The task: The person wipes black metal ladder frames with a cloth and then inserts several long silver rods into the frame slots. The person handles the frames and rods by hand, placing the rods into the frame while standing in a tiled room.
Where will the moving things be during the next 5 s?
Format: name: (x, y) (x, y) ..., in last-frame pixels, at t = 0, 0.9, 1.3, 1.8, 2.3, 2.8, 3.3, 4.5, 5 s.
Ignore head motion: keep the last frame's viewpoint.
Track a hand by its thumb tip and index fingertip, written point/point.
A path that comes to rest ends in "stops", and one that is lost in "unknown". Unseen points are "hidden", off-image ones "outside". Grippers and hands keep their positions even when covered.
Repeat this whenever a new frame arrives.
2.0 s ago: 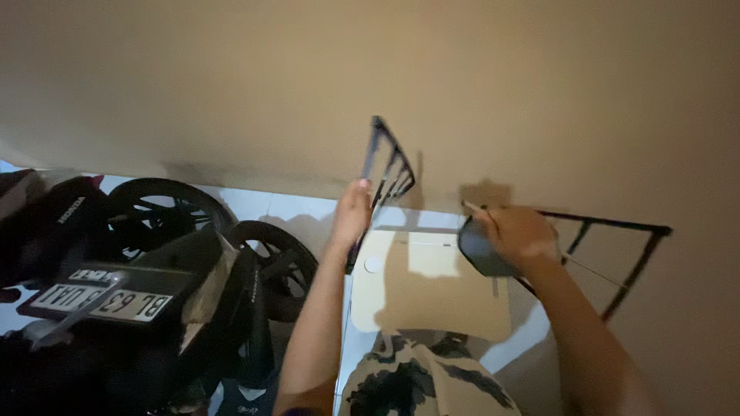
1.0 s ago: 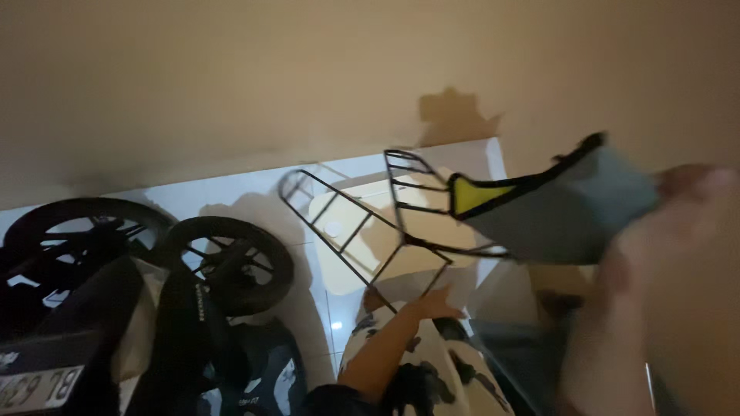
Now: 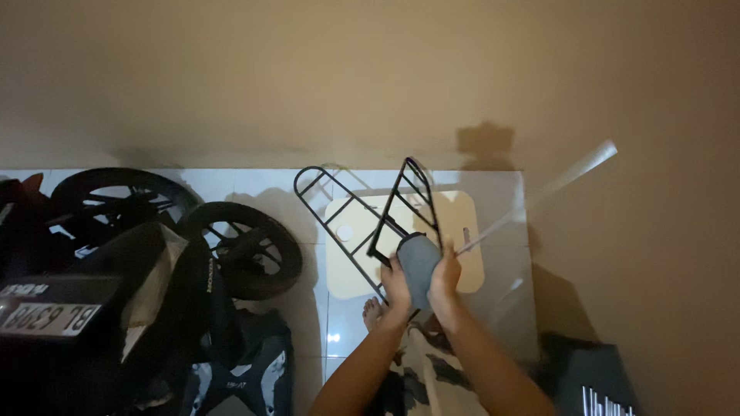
black ladder-shaped frame: (407, 220) (430, 263) (414, 239) (415, 166) stops
gray and yellow cloth: (419, 266) (496, 276) (465, 297) (464, 308) (474, 320) (508, 315) (522, 290) (649, 267) (528, 267)
long silver rod: (526, 206) (622, 164) (547, 216) (517, 232) (495, 226) (477, 211) (585, 223) (588, 268) (600, 217)
left hand: (391, 253)/(397, 254) (367, 262)/(375, 281) (373, 280)/(370, 278) (452, 313)/(459, 306) (463, 303)/(462, 294) (472, 288)/(472, 283) (510, 302)/(503, 308) (475, 295)/(464, 300) (507, 278)/(511, 284)
right hand: (450, 244)/(437, 251) (521, 233)/(510, 237) (485, 258)/(474, 263) (478, 265)/(465, 276) (485, 269)/(475, 280) (558, 285)/(539, 286) (533, 281)/(525, 277) (718, 238)/(686, 235) (565, 243)/(550, 243)

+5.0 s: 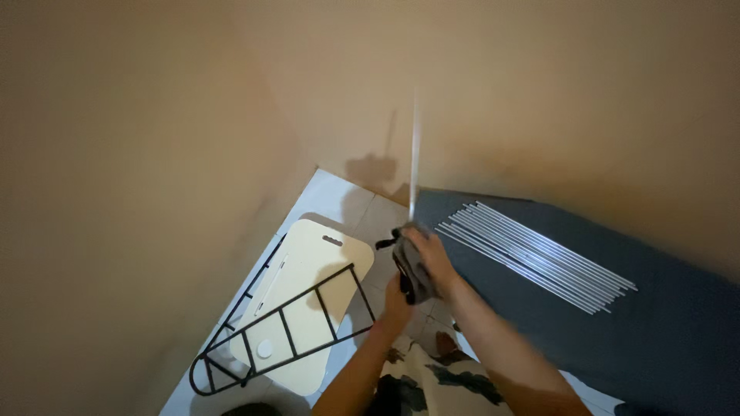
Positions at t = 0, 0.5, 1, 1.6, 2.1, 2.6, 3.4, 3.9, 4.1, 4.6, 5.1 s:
black ladder-shaped frame: (286, 332) (286, 332) (286, 332) (286, 332) (286, 332) (286, 332) (258, 349) (255, 357) (257, 353) (288, 344) (304, 365)
gray and yellow cloth: (412, 266) (454, 290) (521, 278) (567, 297) (547, 287) (496, 280) (338, 355) (295, 325) (289, 325) (276, 331) (274, 354)
long silver rod: (414, 191) (458, 196) (459, 211) (485, 239) (531, 271) (544, 279) hidden hidden hidden hidden hidden
left hand: (410, 279)/(417, 277) (462, 218)/(468, 217) (458, 209)/(464, 209) (504, 262)/(500, 246) (507, 268)/(503, 252) (479, 259)/(476, 240) (313, 358)/(304, 357) (298, 382)/(293, 381) (291, 375)/(286, 373) (257, 360)/(241, 349) (278, 361)/(273, 360)
right hand: (414, 229)/(407, 234) (446, 258)/(446, 252) (514, 285)/(530, 263) (532, 283)/(530, 268) (521, 284)/(527, 268) (486, 262)/(491, 255) (317, 315)/(330, 317) (276, 315)/(289, 291) (290, 329)/(278, 301) (286, 327)/(277, 322) (280, 338)/(259, 344)

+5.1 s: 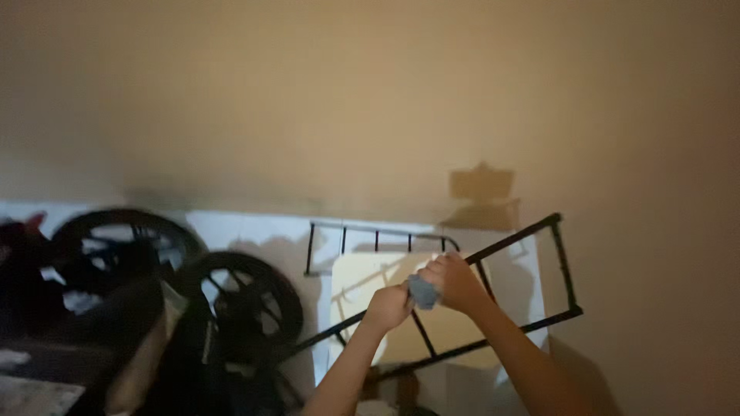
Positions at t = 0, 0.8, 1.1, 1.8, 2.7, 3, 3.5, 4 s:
black ladder-shaped frame: (428, 321) (523, 313) (503, 320) (464, 293) (439, 250) (421, 235) (454, 256) (420, 224)
gray and yellow cloth: (423, 291) (542, 258) (484, 272) (667, 200) (525, 167) (466, 272) (497, 309) (455, 320)
left hand: (411, 298)/(408, 293) (448, 330)/(445, 325) (442, 321)/(442, 316) (407, 293)/(411, 292) (379, 277)/(381, 280) (358, 253)/(361, 254) (393, 263)/(393, 257) (365, 255)/(364, 246)
right hand: (436, 287)/(423, 275) (549, 251)/(572, 238) (480, 260)/(499, 232) (631, 209)/(702, 161) (521, 174)/(531, 160) (482, 285)/(510, 251) (477, 304)/(500, 285) (464, 335)/(466, 308)

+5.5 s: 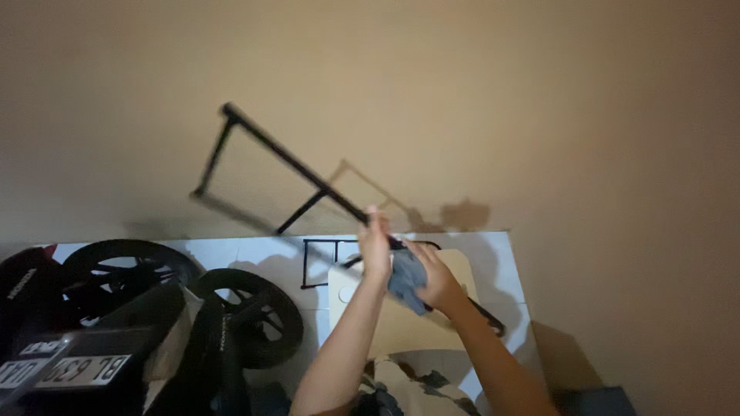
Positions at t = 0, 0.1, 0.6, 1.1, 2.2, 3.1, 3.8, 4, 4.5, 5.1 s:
black ladder-shaped frame: (345, 245) (327, 244) (396, 200) (445, 229) (402, 216) (373, 220) (366, 259) (377, 279) (375, 292) (390, 298)
gray and yellow cloth: (406, 280) (425, 294) (389, 280) (399, 216) (395, 255) (534, 266) (513, 267) (508, 246) (424, 309) (451, 314)
left hand: (371, 207)/(383, 222) (346, 208)/(360, 221) (350, 204)/(355, 222) (407, 244)/(411, 243) (339, 230)/(361, 241) (294, 240)/(318, 248) (353, 287)/(368, 287) (355, 301)/(363, 301) (371, 316)/(372, 324) (386, 334)/(382, 318)
right hand: (419, 284)/(408, 242) (435, 290)/(421, 254) (392, 300)/(384, 278) (409, 208)/(410, 174) (413, 240)/(418, 234) (558, 279)/(568, 276) (519, 264)/(521, 258) (508, 248)/(520, 245) (411, 329)/(396, 319) (429, 333)/(424, 326)

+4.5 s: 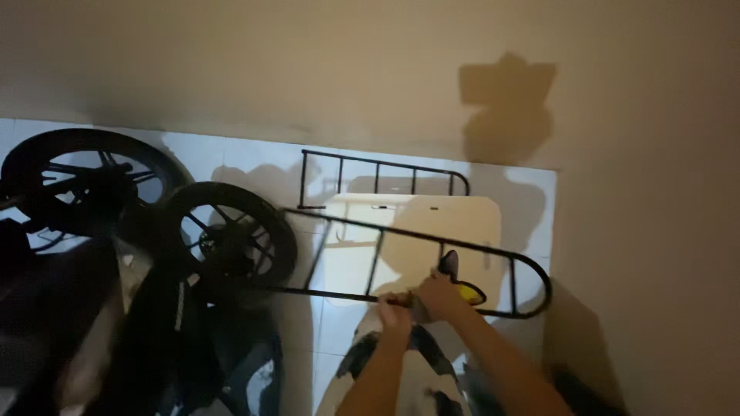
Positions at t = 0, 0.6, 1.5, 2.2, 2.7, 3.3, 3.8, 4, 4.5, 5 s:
black ladder-shaped frame: (399, 263) (405, 253) (418, 294) stops
black ladder-shaped frame: (379, 179) (379, 179) (428, 181) (434, 175) (423, 166) (456, 204) (448, 243) (465, 272) (546, 263) (495, 220)
gray and yellow cloth: (451, 287) (473, 283) (427, 164) (438, 153) (430, 153) (512, 222) (406, 276) (450, 247) (461, 257) (455, 262)
left hand: (389, 286)/(389, 295) (396, 291)/(394, 271) (375, 187)/(372, 186) (372, 188)/(369, 187) (370, 192)/(366, 193) (414, 220)/(416, 214) (428, 262)/(422, 266) (426, 267)/(419, 275) (489, 253)/(491, 229) (424, 213)/(427, 183)
right hand: (433, 307)/(417, 292) (445, 299)/(440, 289) (396, 178)/(393, 174) (407, 167)/(410, 164) (406, 164)/(407, 162) (449, 218)/(448, 209) (425, 266)/(428, 261) (468, 234)/(479, 231) (481, 244)/(496, 222) (465, 230)/(473, 207)

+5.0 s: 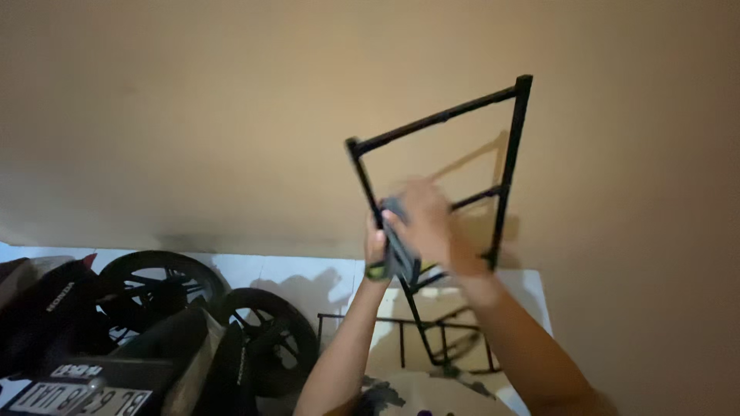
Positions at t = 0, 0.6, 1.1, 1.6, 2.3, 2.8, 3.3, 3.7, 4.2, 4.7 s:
black ladder-shaped frame: (449, 237) (415, 239) (432, 259) (416, 247) (407, 219) (446, 244) (406, 230) (387, 216) (367, 208) (402, 214)
gray and yellow cloth: (395, 245) (494, 214) (485, 178) (487, 210) (442, 204) (381, 258) (406, 253) (403, 239) (391, 305) (453, 227)
left hand: (379, 226)/(382, 206) (358, 228)/(357, 211) (369, 248)/(380, 251) (342, 229)/(359, 234) (333, 211)/(353, 216) (359, 212)/(377, 214) (333, 211)/(350, 209) (352, 240)/(358, 240) (335, 241)/(345, 247) (364, 244)/(370, 247)
right hand: (397, 213)/(403, 195) (506, 192)/(531, 189) (491, 153)/(503, 150) (500, 201)/(496, 196) (446, 211)/(465, 180) (383, 259)/(384, 232) (418, 256)/(403, 229) (409, 244)/(419, 204) (394, 319)/(384, 282) (446, 231)/(460, 203)

